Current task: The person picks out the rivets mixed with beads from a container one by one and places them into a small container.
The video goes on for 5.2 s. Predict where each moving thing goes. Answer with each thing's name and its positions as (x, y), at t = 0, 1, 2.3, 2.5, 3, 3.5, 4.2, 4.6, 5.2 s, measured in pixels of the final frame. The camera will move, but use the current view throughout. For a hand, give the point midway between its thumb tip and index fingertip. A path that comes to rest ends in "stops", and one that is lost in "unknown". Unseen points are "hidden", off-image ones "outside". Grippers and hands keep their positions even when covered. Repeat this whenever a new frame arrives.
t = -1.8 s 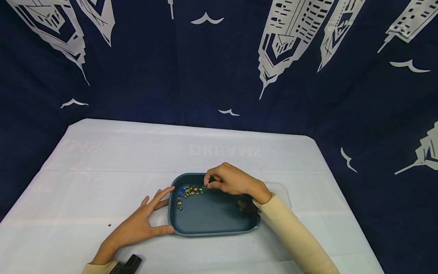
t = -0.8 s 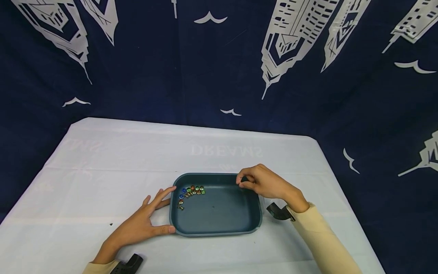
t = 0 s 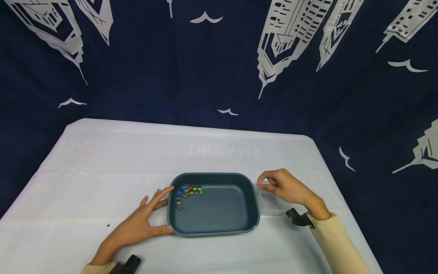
small brass rivet: (259, 186) (263, 186) (263, 197) stops
right hand: (263, 187) (267, 188) (248, 186) (243, 188) (223, 191) (207, 193) (190, 196) stops

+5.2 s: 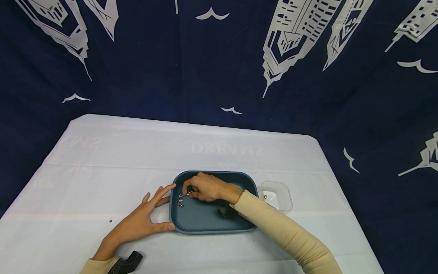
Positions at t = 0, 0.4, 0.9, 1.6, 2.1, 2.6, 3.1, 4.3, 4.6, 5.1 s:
small brass rivet: (188, 193) hidden hidden (187, 196) (187, 195) (188, 196) (188, 196) (197, 193) (202, 191) (211, 189)
right hand: (191, 196) (191, 197) (191, 197) (191, 198) (191, 197) (192, 198) (192, 197) (200, 192) (205, 191) (215, 187)

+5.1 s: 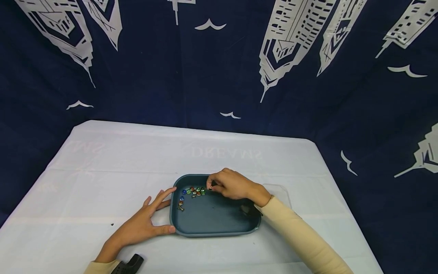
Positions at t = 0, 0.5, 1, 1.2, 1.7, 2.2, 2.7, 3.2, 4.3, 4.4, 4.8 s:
small brass rivet: (209, 190) (227, 184) (237, 195) stops
right hand: (214, 189) (231, 184) (248, 183) (253, 184) (265, 186) (271, 189) (274, 190) (273, 188) (243, 192) (242, 193) (241, 196)

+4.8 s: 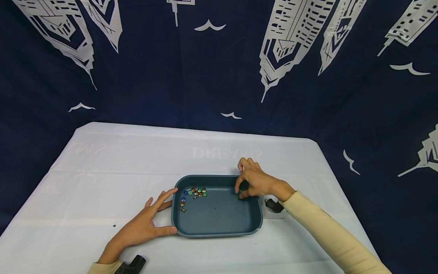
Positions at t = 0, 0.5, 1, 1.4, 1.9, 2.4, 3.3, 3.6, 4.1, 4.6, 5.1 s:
small brass rivet: (238, 197) (238, 197) (238, 198) (239, 198) (240, 198) (238, 198) (243, 181) (247, 182) (252, 184) (262, 189) (269, 195)
right hand: (242, 197) (242, 200) (243, 200) (244, 199) (246, 200) (243, 198) (248, 183) (252, 182) (258, 185) (269, 191) (275, 197)

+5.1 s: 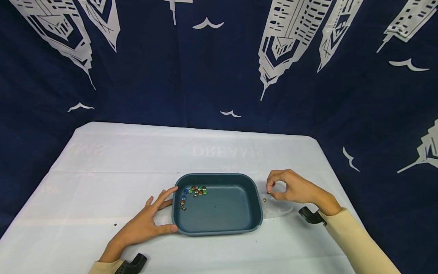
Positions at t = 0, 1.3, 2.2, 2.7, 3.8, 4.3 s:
right hand: (275, 195) (272, 192) (245, 186) (233, 188) (208, 194) (202, 196)

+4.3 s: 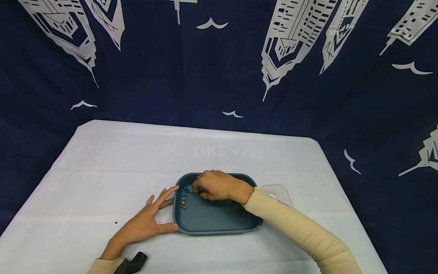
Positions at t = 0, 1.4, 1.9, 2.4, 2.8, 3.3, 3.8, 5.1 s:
small brass rivet: (196, 195) (196, 195) (200, 195) (204, 195) (215, 191) (230, 187) (243, 187) (266, 190)
right hand: (203, 195) (205, 199) (207, 199) (212, 198) (222, 192) (235, 188) (249, 189) (272, 192)

